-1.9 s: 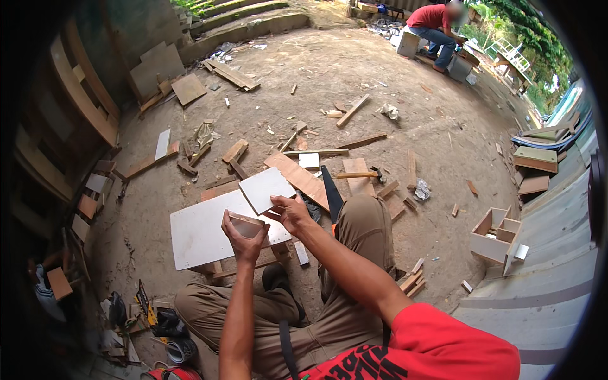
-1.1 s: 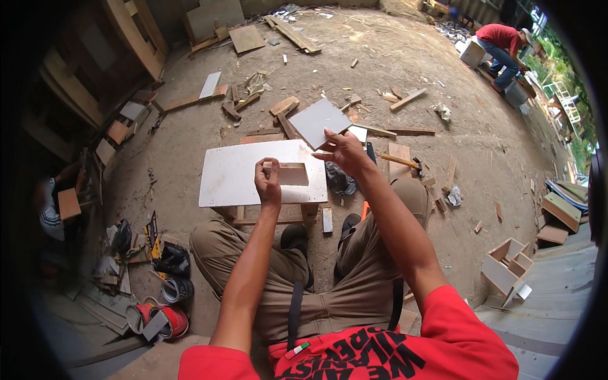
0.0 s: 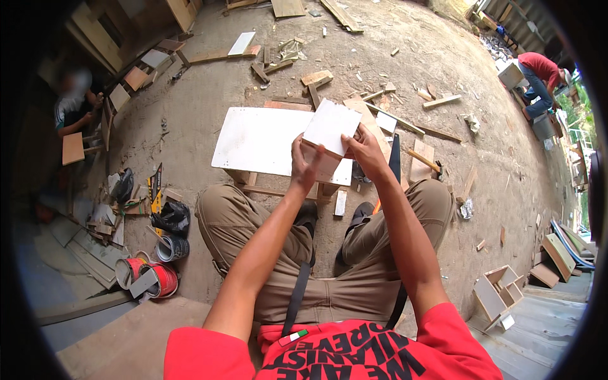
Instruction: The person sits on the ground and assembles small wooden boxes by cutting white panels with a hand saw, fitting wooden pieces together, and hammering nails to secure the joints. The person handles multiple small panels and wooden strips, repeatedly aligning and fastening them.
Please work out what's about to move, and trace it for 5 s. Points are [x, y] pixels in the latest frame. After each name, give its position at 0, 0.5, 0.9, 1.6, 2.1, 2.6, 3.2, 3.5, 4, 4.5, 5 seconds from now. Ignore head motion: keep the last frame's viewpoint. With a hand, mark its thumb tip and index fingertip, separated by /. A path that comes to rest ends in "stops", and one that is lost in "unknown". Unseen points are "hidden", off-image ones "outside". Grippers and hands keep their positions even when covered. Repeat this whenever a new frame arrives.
white square wooden panel: [332, 127] [330, 130] [336, 125] [333, 127] [331, 128] [332, 129] [332, 127] [334, 130] [318, 128] [312, 128] [312, 128]
small white-faced plywood panel: [323, 162] [319, 157] [321, 150] [319, 152] [317, 153] [321, 155] [327, 164] stops
left hand: [316, 142]/[308, 132] [340, 165]/[312, 129] [343, 161]/[308, 130] [346, 163]/[308, 131] [342, 163]/[310, 132] [347, 165]/[307, 132] [283, 106]/[299, 115] [323, 107]/[312, 132] [310, 110]/[307, 133] [304, 109]/[304, 131] [305, 111]/[305, 127]
right hand: [343, 133]/[344, 122] [336, 143]/[341, 125] [342, 138]/[351, 124] [339, 140]/[348, 125] [338, 139]/[348, 129] [338, 139]/[348, 129] [337, 139]/[349, 127] [335, 139]/[346, 129] [377, 120]/[370, 128] [347, 170]/[350, 178] [355, 181]/[355, 189]

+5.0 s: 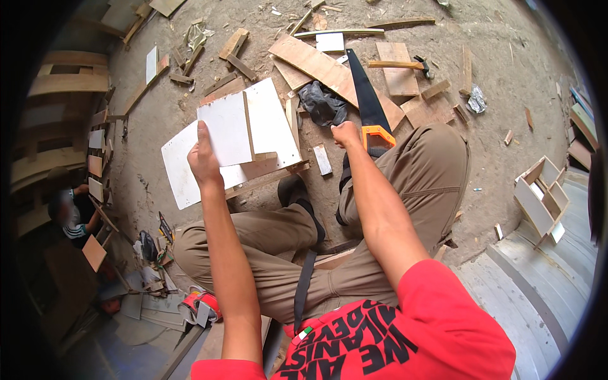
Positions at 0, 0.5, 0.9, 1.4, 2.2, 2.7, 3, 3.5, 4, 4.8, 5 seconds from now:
white square wooden panel: [225, 129] [226, 130] [230, 123] [237, 114] [235, 127] [236, 127] [235, 127] [236, 128] [236, 127] [241, 120] [243, 118]
black plastic bag: [323, 104] [318, 104] [331, 111] [337, 119] [333, 119] [335, 119] [334, 122] [335, 122] [334, 121] [335, 126] [335, 126]
small metal nail: hidden hidden hidden hidden hidden hidden hidden hidden hidden [341, 88] [330, 59]
left hand: [202, 124]/[221, 131] [202, 123]/[221, 128] [205, 116]/[223, 125] [212, 107]/[230, 116] [209, 121]/[228, 126] [211, 121]/[228, 125] [210, 121]/[228, 125] [210, 121]/[228, 126] [211, 120]/[229, 124] [214, 111]/[236, 129] [217, 110]/[234, 138]
right hand: [332, 125]/[337, 132] [320, 117]/[325, 106] [334, 131]/[335, 134] [346, 125]/[341, 122] [337, 127]/[348, 116] [339, 128]/[342, 126] [337, 127]/[339, 121] [336, 131]/[339, 124] [338, 126]/[340, 127] [343, 78]/[345, 79] [333, 51]/[337, 49]

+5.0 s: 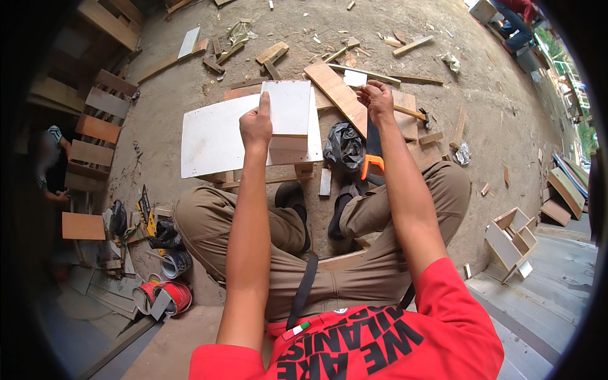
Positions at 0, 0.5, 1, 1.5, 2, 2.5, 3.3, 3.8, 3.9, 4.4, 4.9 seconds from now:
white square wooden panel: [286, 108] [283, 111] [221, 95] [245, 110] stops
claw hammer with wooden handle: [409, 112] [409, 112] [409, 112] [409, 112] [409, 112] [409, 112] [409, 112] [407, 110] [404, 97] [381, 91] [351, 123]
small metal nail: [359, 89] [346, 73] [332, 107] [309, 116] [316, 115] [334, 123] [302, 128] [300, 130] [300, 131] [299, 133] [329, 126]
left hand: [264, 95]/[267, 125] [261, 98]/[268, 126] [202, 98]/[210, 114] [237, 98]/[228, 101] [303, 116]/[303, 116] [330, 120]/[331, 119] [303, 129]/[300, 127] [311, 132]/[309, 122] [309, 131]/[310, 124] [298, 133]/[297, 127] [326, 126]/[326, 120]
right hand: [364, 84]/[366, 83] [354, 75]/[353, 65] [332, 103]/[334, 99] [308, 115]/[310, 110] [322, 115]/[320, 115] [342, 123]/[337, 124] [383, 107]/[376, 115] [400, 104]/[399, 105] [394, 89]/[396, 93] [363, 97]/[366, 98] [334, 129]/[334, 132]

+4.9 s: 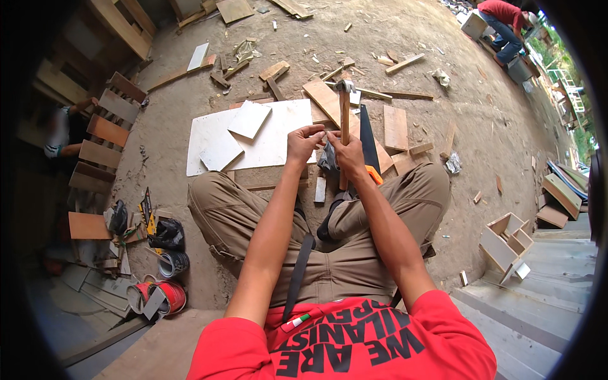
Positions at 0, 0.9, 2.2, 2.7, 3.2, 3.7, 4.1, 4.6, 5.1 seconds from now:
claw hammer with wooden handle: [344, 126] [342, 142] [324, 155] stops
small metal nail: [325, 132] [327, 145] [304, 138] [304, 138] [300, 139] [297, 137] [295, 134] [300, 135] [301, 137]
left hand: [323, 132]/[323, 127] [324, 148]/[323, 145] [301, 139]/[299, 138] [299, 140]/[297, 137] [296, 139]/[294, 138] [295, 139]/[293, 137] [292, 134]/[290, 134] [296, 137]/[296, 135] [299, 145]/[297, 136]
right hand: [329, 134]/[329, 138] [329, 144]/[336, 148] [319, 160]/[322, 172] stops

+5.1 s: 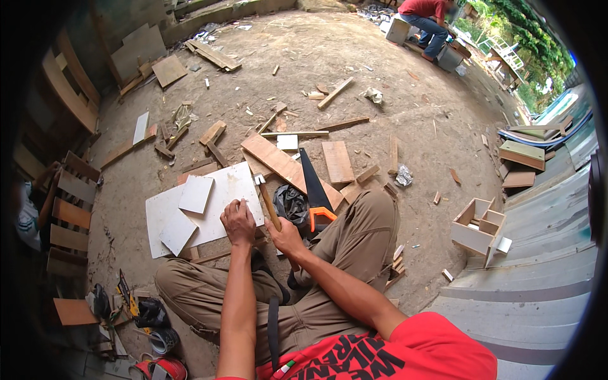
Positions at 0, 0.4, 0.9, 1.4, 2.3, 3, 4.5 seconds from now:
claw hammer with wooden handle: [272, 214] [272, 214] [273, 214] [281, 198] [284, 199] [279, 208] [263, 218]
small metal nail: [246, 200] [247, 200] [245, 200] [265, 205] [244, 197] stops
left hand: [247, 209]/[243, 200] [249, 210]/[243, 199] [244, 204]/[241, 200] [266, 209]/[264, 208] [243, 200]/[243, 199] [239, 207]/[234, 200] [246, 210]/[240, 199]
right hand: [267, 220]/[272, 226] [267, 219]/[273, 226] [267, 220]/[273, 227] [271, 204]/[275, 209] [274, 204]/[278, 211] [270, 213]/[274, 219] [261, 222]/[267, 231]

